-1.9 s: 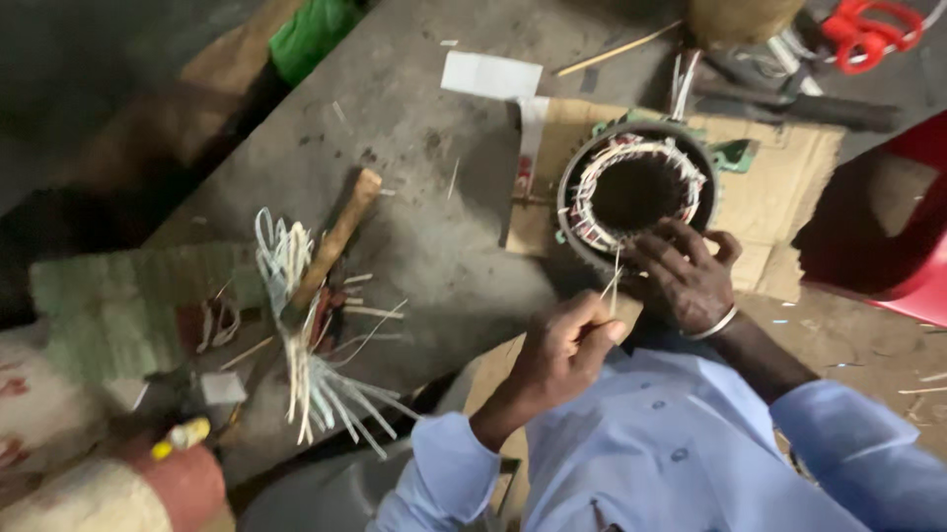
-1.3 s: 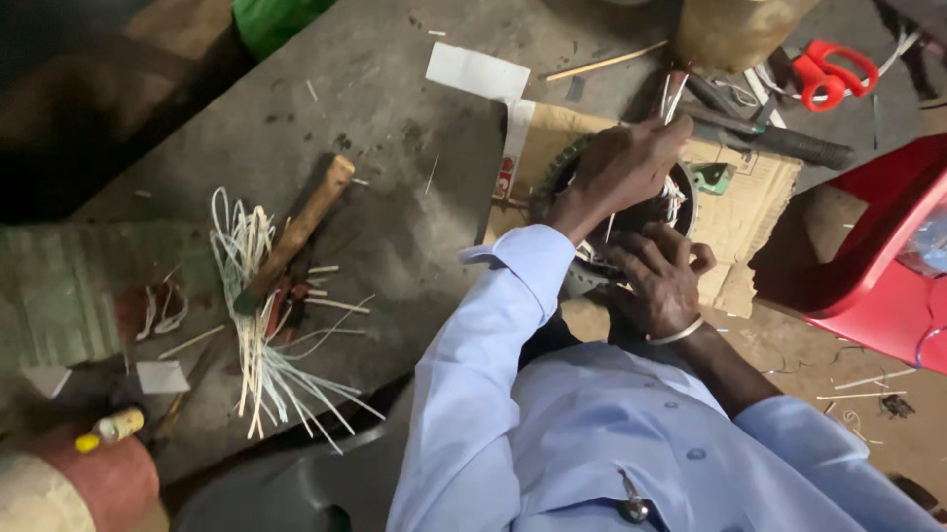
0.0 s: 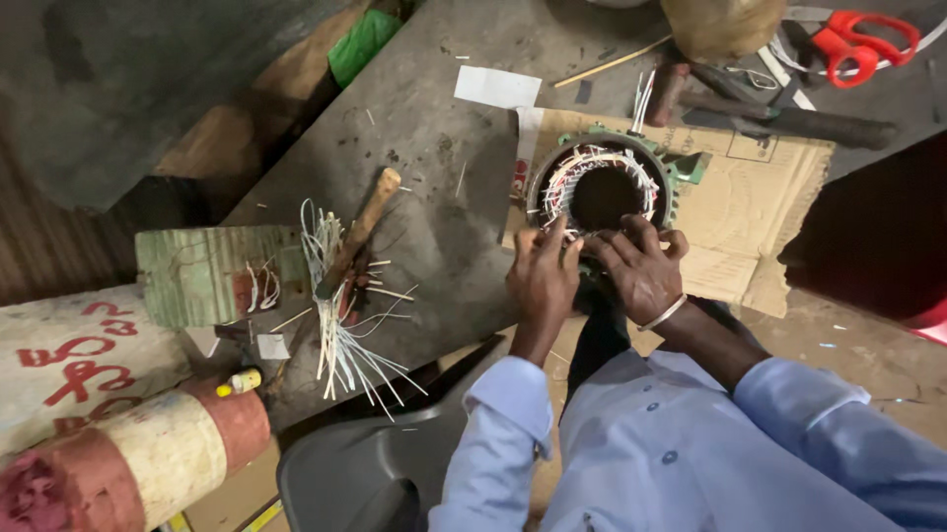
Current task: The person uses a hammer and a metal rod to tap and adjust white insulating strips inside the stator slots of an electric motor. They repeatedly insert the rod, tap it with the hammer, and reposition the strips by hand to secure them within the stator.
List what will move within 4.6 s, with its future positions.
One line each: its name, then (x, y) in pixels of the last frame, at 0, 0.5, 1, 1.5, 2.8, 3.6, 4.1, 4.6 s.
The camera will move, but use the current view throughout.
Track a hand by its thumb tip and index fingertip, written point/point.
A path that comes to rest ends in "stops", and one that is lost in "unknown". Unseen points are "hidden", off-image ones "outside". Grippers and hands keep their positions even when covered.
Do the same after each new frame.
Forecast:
green motor stator with windings: (604, 195) (614, 196) (629, 196) (625, 198) (591, 194) (613, 191) (632, 193) (628, 197)
white lacing cord: (571, 231) (538, 274) (595, 267) (614, 193) (574, 241) (591, 290) (613, 231) (635, 173)
left hand: (575, 251)/(560, 231) (510, 294)/(514, 298) (580, 296)/(574, 308) (624, 94)/(618, 109) (558, 207)/(549, 204) (589, 344)/(586, 348) (619, 180)/(617, 186) (638, 90)/(629, 88)
right hand: (597, 279)/(589, 236) (586, 282)/(598, 233) (646, 272)/(641, 231) (626, 281)/(628, 230) (591, 275)/(592, 231) (619, 260)/(617, 241) (625, 277)/(625, 243) (606, 283)/(608, 233)

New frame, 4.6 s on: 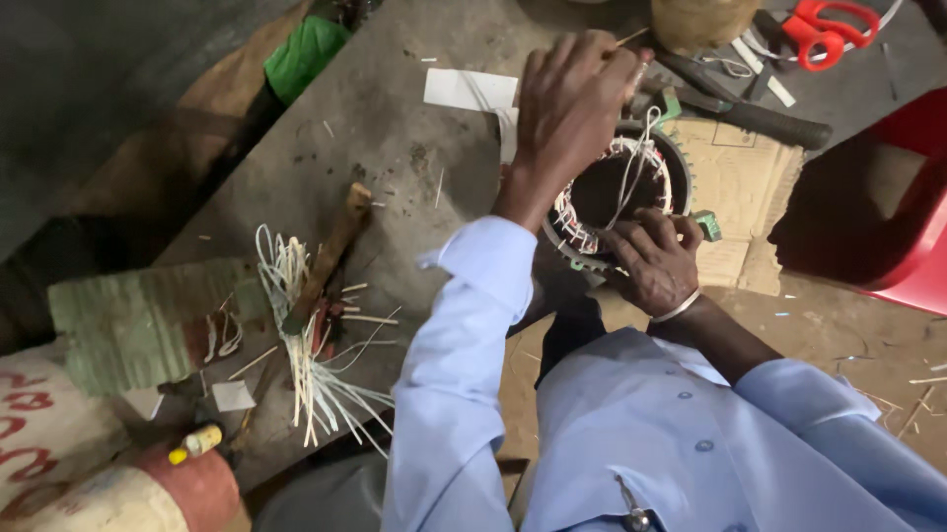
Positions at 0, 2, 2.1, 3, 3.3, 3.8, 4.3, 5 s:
green motor stator with windings: (616, 192) (562, 198) (563, 199) (568, 213) (563, 215) (568, 205) (589, 205) (592, 212)
white lacing cord: (633, 166) hidden hidden (595, 187) (583, 196) (553, 267) (545, 308) (596, 355)
hammer with reddish head and black grip: (718, 108) (718, 108) (718, 108) (718, 108) (718, 108) (718, 108) (718, 108) (699, 129)
left hand: (632, 81)/(620, 80) (149, 434)/(152, 438) (100, 352)/(105, 356) (554, 261)/(540, 262) (548, 270)/(534, 259) (545, 287)/(546, 302) (544, 362)/(520, 369) (608, 443)/(582, 448)
right hand: (602, 281)/(600, 230) (585, 276)/(586, 234) (595, 286)/(596, 245) (575, 288)/(572, 251) (565, 292)/(562, 252) (564, 282)/(564, 236) (550, 268)/(578, 234) (722, 156)/(723, 109)

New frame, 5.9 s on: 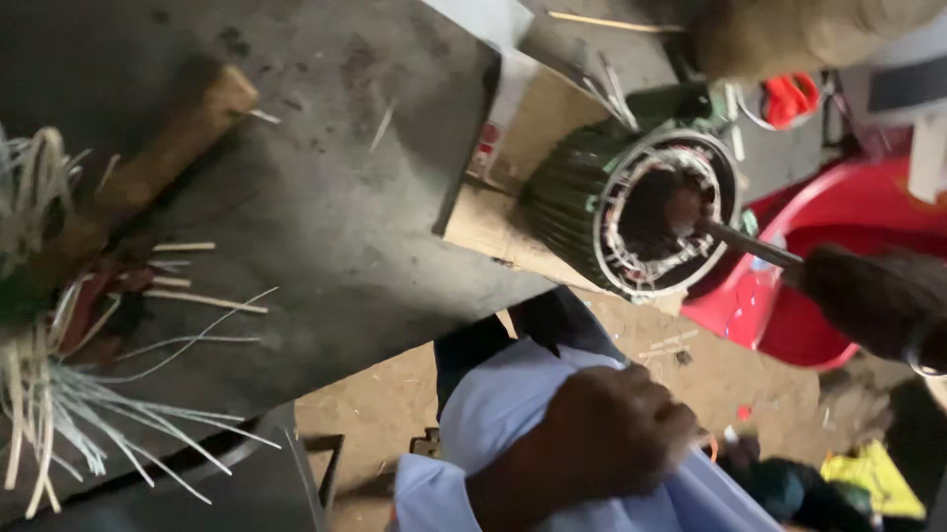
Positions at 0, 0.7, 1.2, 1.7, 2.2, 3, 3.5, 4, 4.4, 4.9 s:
white lacing cord: (633, 325) (653, 328) (646, 337) (643, 322) (636, 322) (637, 318) (612, 308) (587, 302) (601, 303) (605, 307)
hammer with reddish head and black grip: (762, 250) (757, 253) (738, 289) (744, 276) (799, 270) (759, 238) (727, 267) (668, 281) (711, 234) (699, 184)
left hand: (698, 446)/(657, 434) (699, 458)/(660, 442) (668, 446)/(640, 442) (691, 452)/(654, 431) (674, 436)/(643, 423) (645, 424)/(630, 416) (624, 393)/(599, 375) (595, 384)/(571, 351) (609, 405)/(594, 370) (629, 410)/(610, 365)
right hand: (796, 282)/(809, 286) (769, 299)/(771, 333) (753, 328)/(753, 358) (748, 330)/(749, 359) (820, 322)/(823, 330) (774, 263)/(786, 273) (728, 300)/(728, 296) (647, 282)/(640, 281) (727, 252)/(723, 250) (726, 219)/(736, 222)

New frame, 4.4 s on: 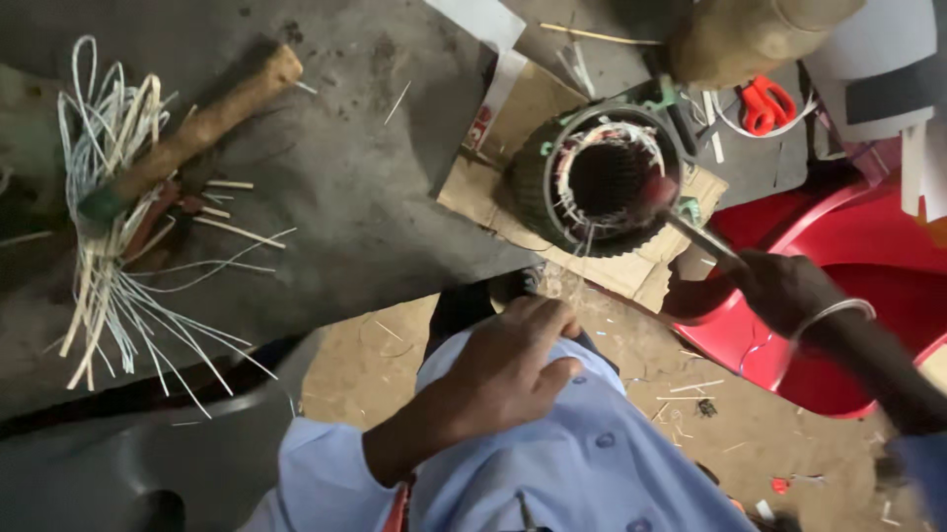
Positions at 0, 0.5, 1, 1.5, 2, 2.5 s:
white lacing cord: (577, 270) (579, 272) (570, 268) (465, 245) (459, 237) (575, 172)
hammer with reddish head and black grip: (710, 244) (705, 202) (669, 217) (650, 151) (695, 160) (695, 160)
left hand: (577, 367)/(566, 333) (594, 370)/(581, 328) (583, 353)/(567, 315) (480, 270)/(465, 257) (506, 230)/(491, 227) (657, 96)/(612, 105)
right hand: (730, 266)/(730, 268) (734, 239)/(748, 246) (682, 232)/(686, 227) (647, 168)/(657, 157) (641, 207)/(651, 194) (547, 277)/(568, 226)

